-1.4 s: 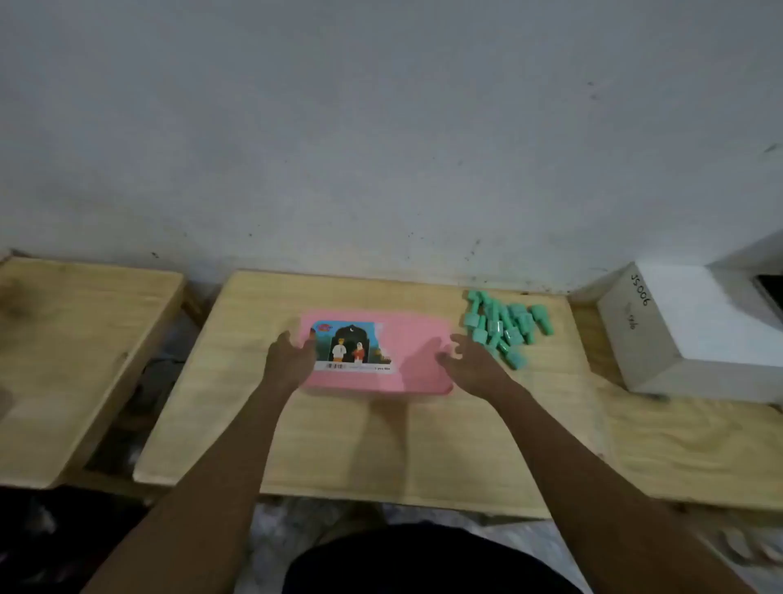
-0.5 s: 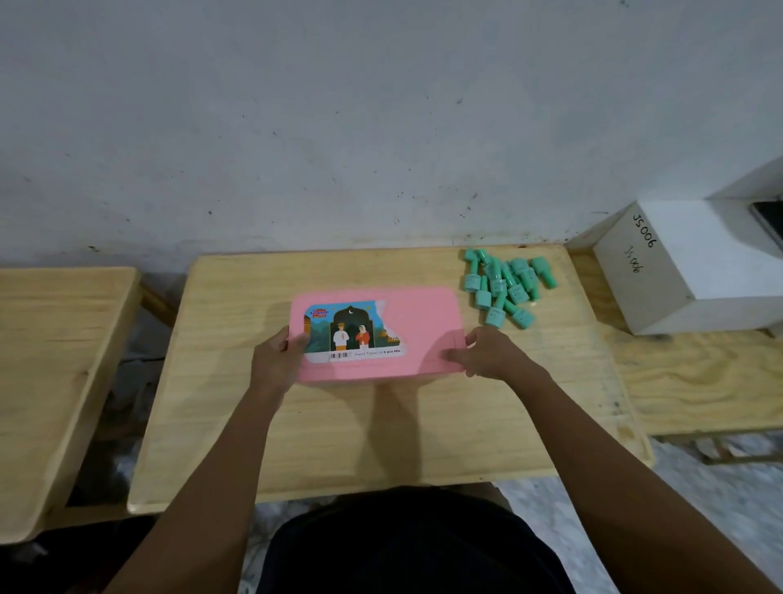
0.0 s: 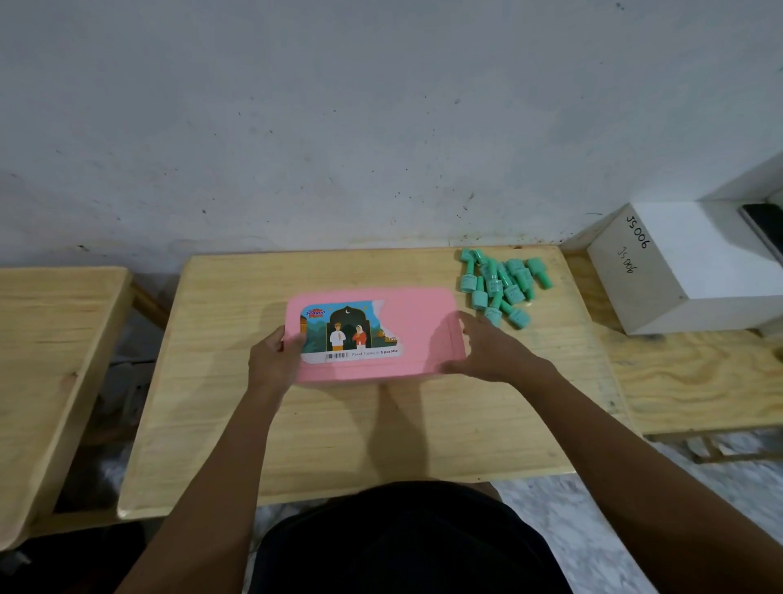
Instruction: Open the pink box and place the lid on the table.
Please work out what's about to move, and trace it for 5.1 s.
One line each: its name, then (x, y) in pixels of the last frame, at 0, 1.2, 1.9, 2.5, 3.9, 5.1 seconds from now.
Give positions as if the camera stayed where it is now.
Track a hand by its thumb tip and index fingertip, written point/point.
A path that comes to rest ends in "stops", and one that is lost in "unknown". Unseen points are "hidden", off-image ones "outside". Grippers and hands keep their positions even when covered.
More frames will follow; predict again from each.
pink lid with picture sticker: (374, 333) (375, 332) (379, 334) (384, 322) (362, 294) (303, 253)
clear plastic box: (376, 367) (377, 366) (380, 366) (386, 370) (384, 351) (381, 335)
bunch of slim gold cosmetic boxes: hidden hidden hidden hidden (362, 357) (354, 338)
left hand: (302, 335)/(310, 328) (304, 334)/(299, 317) (303, 331)/(288, 315) (306, 328)/(310, 313) (337, 373)/(318, 343) (301, 332)/(307, 322)
right hand: (438, 369)/(452, 315) (446, 373)/(441, 321) (439, 331)/(468, 337) (434, 326)/(447, 310) (423, 238)/(432, 237) (368, 231)/(362, 225)

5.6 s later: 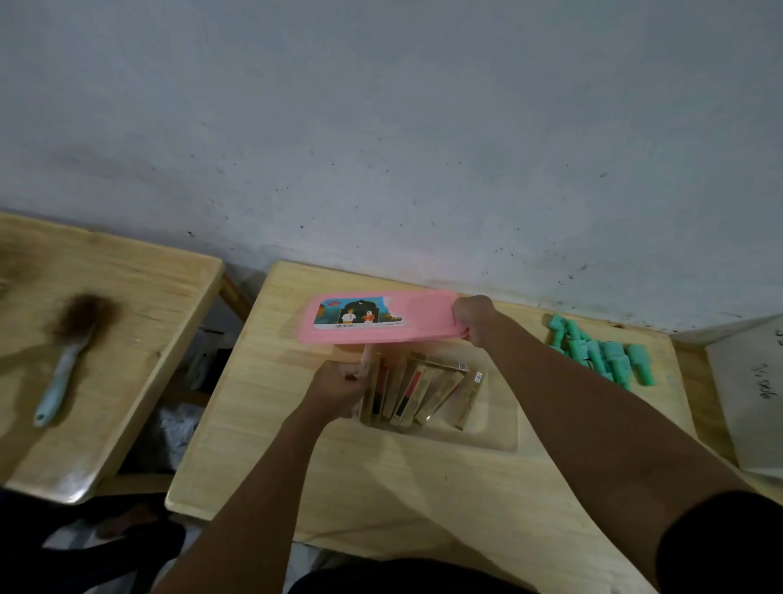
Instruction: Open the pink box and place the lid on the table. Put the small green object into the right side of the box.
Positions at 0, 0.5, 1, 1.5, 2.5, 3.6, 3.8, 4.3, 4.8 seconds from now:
clear plastic box: (443, 396) (442, 413) (441, 411) (439, 401) (441, 399) (434, 403) stops
bunch of slim gold cosmetic boxes: (416, 391) (415, 407) (412, 406) (411, 401) (401, 399) (388, 399) stops
small green bottle: hidden hidden hidden (579, 406) (579, 406) (579, 406) (584, 393) (587, 395) (568, 379)
left hand: (371, 370)/(377, 382) (362, 391)/(376, 387) (360, 391)/(367, 376) (355, 389)/(361, 374) (360, 380)/(366, 369) (610, 425)/(603, 403) (595, 405)/(578, 382) (596, 405)/(587, 403) (576, 378)/(572, 373)
right hand: (464, 317)/(456, 314) (472, 325)/(467, 303) (458, 326)/(455, 313) (530, 392)/(518, 360) (436, 400)/(448, 372) (641, 440)/(628, 428) (624, 420)/(616, 407) (602, 415)/(607, 420) (616, 406)/(611, 394)

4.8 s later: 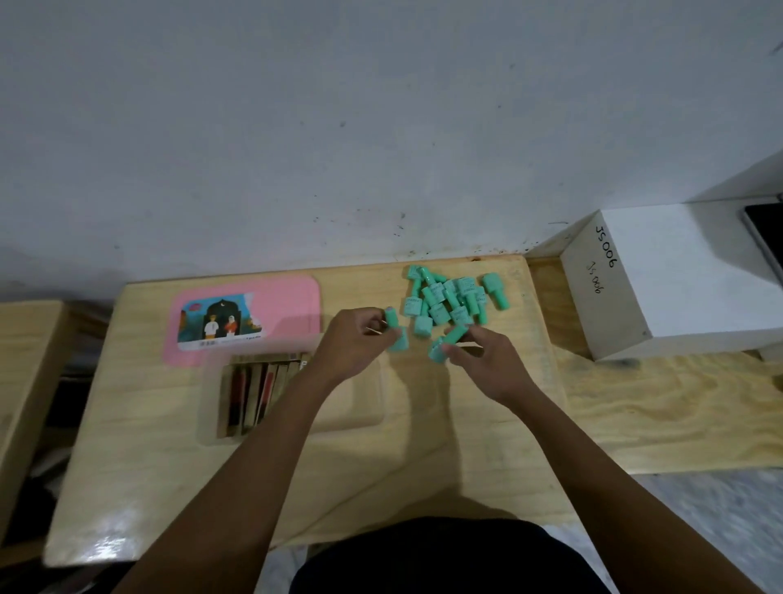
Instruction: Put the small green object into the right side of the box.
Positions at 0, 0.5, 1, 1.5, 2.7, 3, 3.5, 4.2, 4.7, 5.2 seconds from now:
small green bottle: (395, 332) (330, 349) (330, 353) (340, 353) (347, 348) stops
small green bottle: (447, 343) (367, 345) (364, 354) (360, 352) (367, 346) stops
small green bottle: (438, 311) (438, 311) (438, 311) (438, 311) (438, 311) (438, 311) (433, 302) (405, 299) (316, 335) (332, 356)
small green bottle: (467, 290) (467, 290) (467, 290) (467, 290) (467, 290) (467, 290) (467, 292) (466, 308) (364, 360) (365, 357)
left hand: (398, 330)/(397, 325) (332, 352)/(331, 344) (337, 357)/(335, 345) (343, 358)/(348, 349) (354, 333)/(353, 319) (434, 304)/(425, 301) (436, 284)/(423, 300) (401, 284)/(401, 283) (314, 319)/(313, 316) (335, 352)/(327, 344)
right hand: (444, 343)/(443, 333) (364, 350)/(367, 336) (364, 350)/(365, 346) (371, 353)/(369, 341) (460, 328)/(461, 323) (491, 314)/(490, 313) (472, 296)/(474, 302) (474, 298)/(475, 280) (366, 359)/(367, 346) (373, 361)/(378, 347)

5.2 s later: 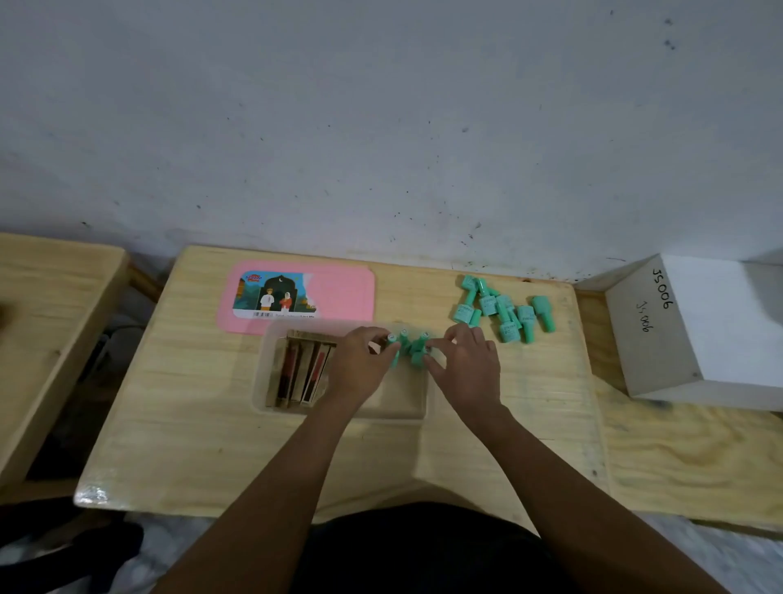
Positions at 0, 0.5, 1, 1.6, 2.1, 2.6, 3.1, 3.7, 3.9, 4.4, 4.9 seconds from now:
small green bottle: (475, 320) (475, 320) (475, 320) (475, 320) (479, 317) (478, 317) (479, 312) (395, 337) (393, 352) (398, 368) (403, 363)
small green bottle: (509, 328) (509, 328) (509, 328) (509, 328) (508, 321) (517, 319) (519, 326) (427, 360) (423, 364) stops
left hand: (399, 342)/(390, 333) (405, 351)/(400, 341) (412, 353)/(407, 341) (459, 313)/(453, 309) (482, 321)/(469, 322) (484, 316)/(469, 323) (478, 299)/(482, 312) (399, 325)/(397, 331) (398, 348)/(398, 350) (402, 375)/(405, 373) (405, 368)/(407, 356)
right hand: (429, 358)/(435, 346) (429, 359)/(431, 343) (433, 361)/(435, 339) (537, 347)/(533, 340) (512, 312)/(511, 312) (521, 310)/(525, 310) (538, 314)/(537, 327) (430, 361)/(439, 355) (423, 367)/(434, 357) (417, 369)/(429, 358) (425, 369)/(429, 359)

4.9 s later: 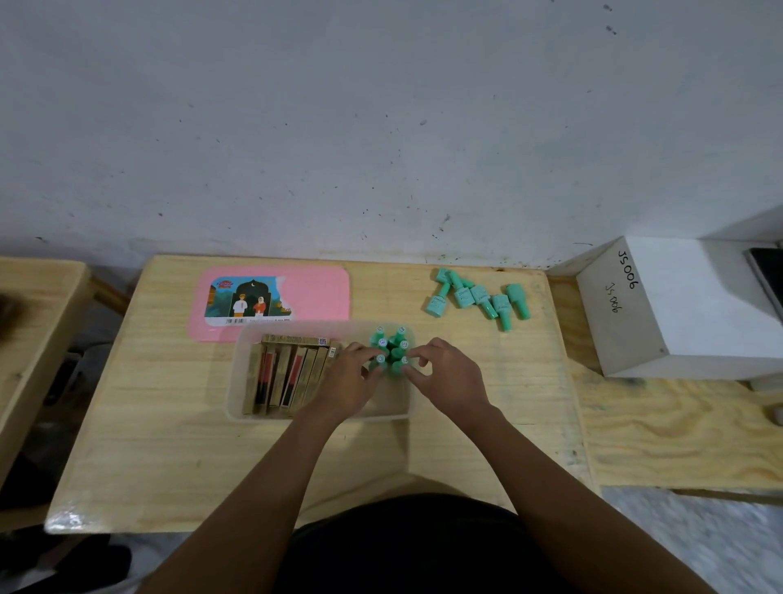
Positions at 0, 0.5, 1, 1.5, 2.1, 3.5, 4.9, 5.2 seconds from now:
small green bottle: (503, 310) (503, 310) (503, 310) (503, 310) (504, 306) (388, 337) (379, 370) (381, 372)
small green bottle: (517, 299) (517, 299) (517, 299) (517, 299) (516, 300) (430, 360) (398, 377) (398, 377)
left hand: (383, 365)/(385, 352) (383, 364)/(381, 348) (392, 358)/(381, 345) (488, 314)/(480, 309) (513, 315)/(495, 324) (391, 330)/(390, 322) (385, 379)/(387, 366) (385, 381)/(388, 371)
right hand: (403, 364)/(406, 354) (405, 361)/(405, 350) (434, 346)/(433, 336) (539, 332)/(537, 330) (526, 302)/(526, 304) (448, 346)/(448, 361) (401, 367)/(409, 367) (398, 368)/(409, 364)

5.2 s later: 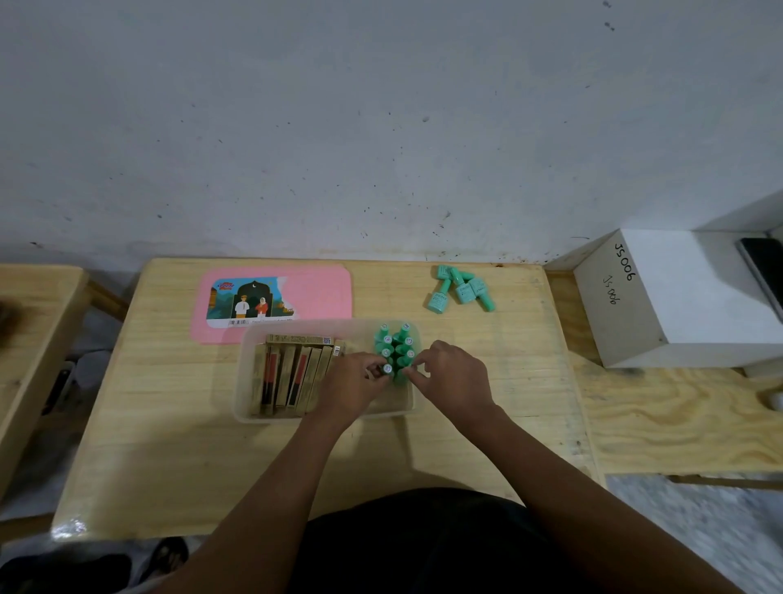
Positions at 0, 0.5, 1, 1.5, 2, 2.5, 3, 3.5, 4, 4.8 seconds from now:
small green bottle: (439, 298) (439, 298) (439, 298) (439, 298) (451, 279) (469, 288) (417, 306) (376, 367) (384, 376) (386, 379)
small green bottle: (480, 291) (480, 291) (480, 291) (480, 291) (483, 290) (509, 293) (469, 317) (408, 386) stops
left hand: (391, 378)/(393, 368) (392, 376)/(392, 366) (398, 328)/(382, 337) (464, 275)/(450, 279) (466, 277)/(444, 287) (472, 273)/(463, 291) (423, 294)/(406, 317) (386, 356)/(373, 370) (389, 386)/(375, 394) (394, 388)/(380, 391)
right hand: (404, 364)/(414, 360) (410, 368)/(414, 358) (482, 317)/(483, 319) (498, 303)/(496, 301) (492, 293)/(493, 295) (524, 289)/(521, 286) (485, 307)/(482, 295) (410, 383)/(410, 368) (410, 384)/(411, 373) (415, 385)/(414, 377)

